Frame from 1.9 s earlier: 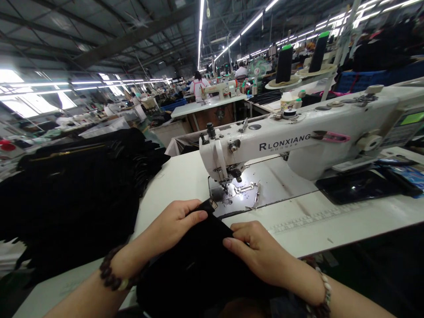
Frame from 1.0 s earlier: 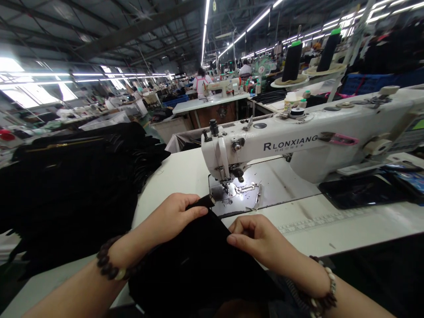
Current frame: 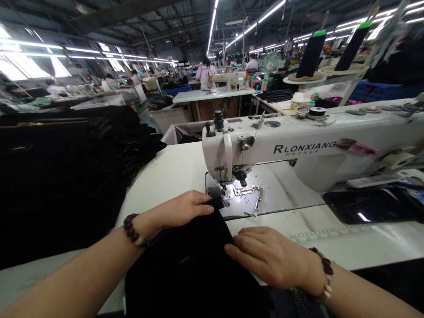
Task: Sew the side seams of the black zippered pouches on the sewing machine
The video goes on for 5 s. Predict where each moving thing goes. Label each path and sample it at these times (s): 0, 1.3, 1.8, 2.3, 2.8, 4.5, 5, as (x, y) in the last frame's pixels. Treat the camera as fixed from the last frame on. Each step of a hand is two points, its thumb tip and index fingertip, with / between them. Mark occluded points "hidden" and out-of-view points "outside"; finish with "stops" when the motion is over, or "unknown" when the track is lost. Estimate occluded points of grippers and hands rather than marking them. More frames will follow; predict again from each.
black zippered pouch: (189, 263) (199, 228) (198, 228) (197, 230) (181, 213) (191, 208) (189, 201)
right hand: (240, 256)/(228, 251) (234, 218)/(228, 217) (232, 219)/(227, 218) (230, 221)/(225, 219) (232, 218)/(226, 215) (234, 231)/(226, 216) (244, 221)/(233, 212)

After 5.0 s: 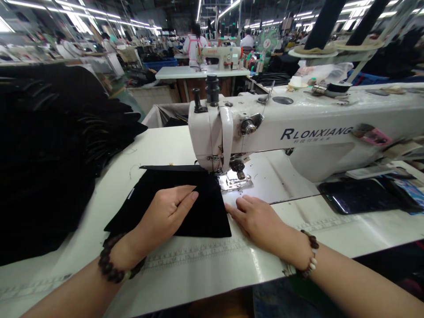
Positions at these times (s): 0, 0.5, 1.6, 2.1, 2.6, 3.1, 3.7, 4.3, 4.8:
black zippered pouch: (174, 196) (172, 192) (173, 202) (172, 204) (170, 206) (170, 205) (171, 198) (169, 176) (168, 166)
left hand: (198, 191)/(200, 204) (200, 197)/(207, 197) (204, 228)/(219, 217) (211, 233)/(224, 226) (212, 235)/(224, 230) (212, 236)/(224, 230) (210, 232)/(220, 229) (207, 199)/(216, 197) (208, 183)/(214, 185)
right hand: (237, 215)/(225, 206) (231, 216)/(220, 211) (235, 266)/(229, 243) (236, 261)/(232, 239) (240, 240)/(231, 236) (232, 241)/(231, 242) (237, 246)/(225, 236) (225, 208)/(221, 203) (223, 207)/(221, 202)

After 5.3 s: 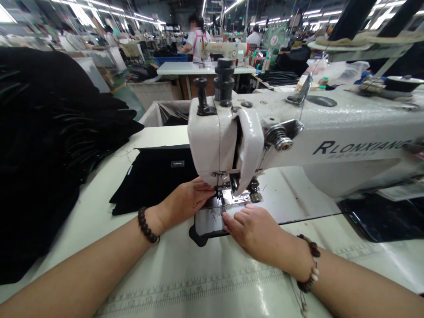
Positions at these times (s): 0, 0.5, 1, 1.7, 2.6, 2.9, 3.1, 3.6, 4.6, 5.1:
black zippered pouch: (162, 177) (145, 216) (179, 298) (175, 290) outside outside outside (178, 313) outside outside
left hand: (211, 195)/(216, 197) (206, 212)/(211, 207) (219, 229)/(225, 220) outside outside outside outside outside unknown
right hand: (228, 226)/(226, 221) (227, 225)/(230, 223) (230, 226)/(231, 222) outside outside outside outside outside outside unknown

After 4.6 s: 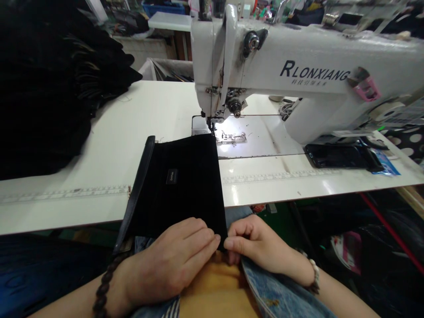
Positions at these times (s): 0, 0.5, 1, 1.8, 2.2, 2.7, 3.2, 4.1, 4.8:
black zippered pouch: (178, 188) (179, 183) (180, 179) (181, 141) (180, 128) (178, 115) (176, 110) (164, 154) (178, 178)

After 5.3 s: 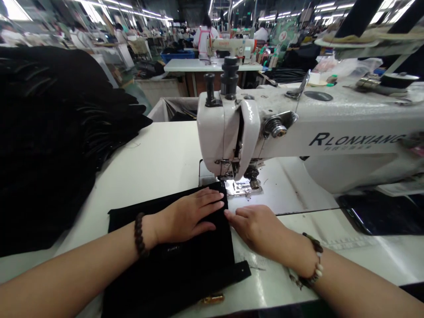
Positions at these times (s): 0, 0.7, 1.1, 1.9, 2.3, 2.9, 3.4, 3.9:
black zippered pouch: (174, 252) (163, 260) (162, 262) (173, 212) (173, 188) (176, 183) (175, 183) (176, 176)
left hand: (213, 225)/(223, 206) (210, 299)/(223, 266) (211, 298)/(226, 263) (210, 236)/(224, 222) (211, 211)/(222, 201) (211, 203)/(221, 197) (212, 212)/(221, 200) (208, 200)/(221, 190)
right hand: (234, 222)/(227, 217) (247, 278)/(228, 262) (253, 308)/(227, 278) (233, 239)/(228, 239) (226, 207)/(228, 212) (239, 210)/(251, 217) (228, 216)/(230, 207) (228, 205)/(230, 195)

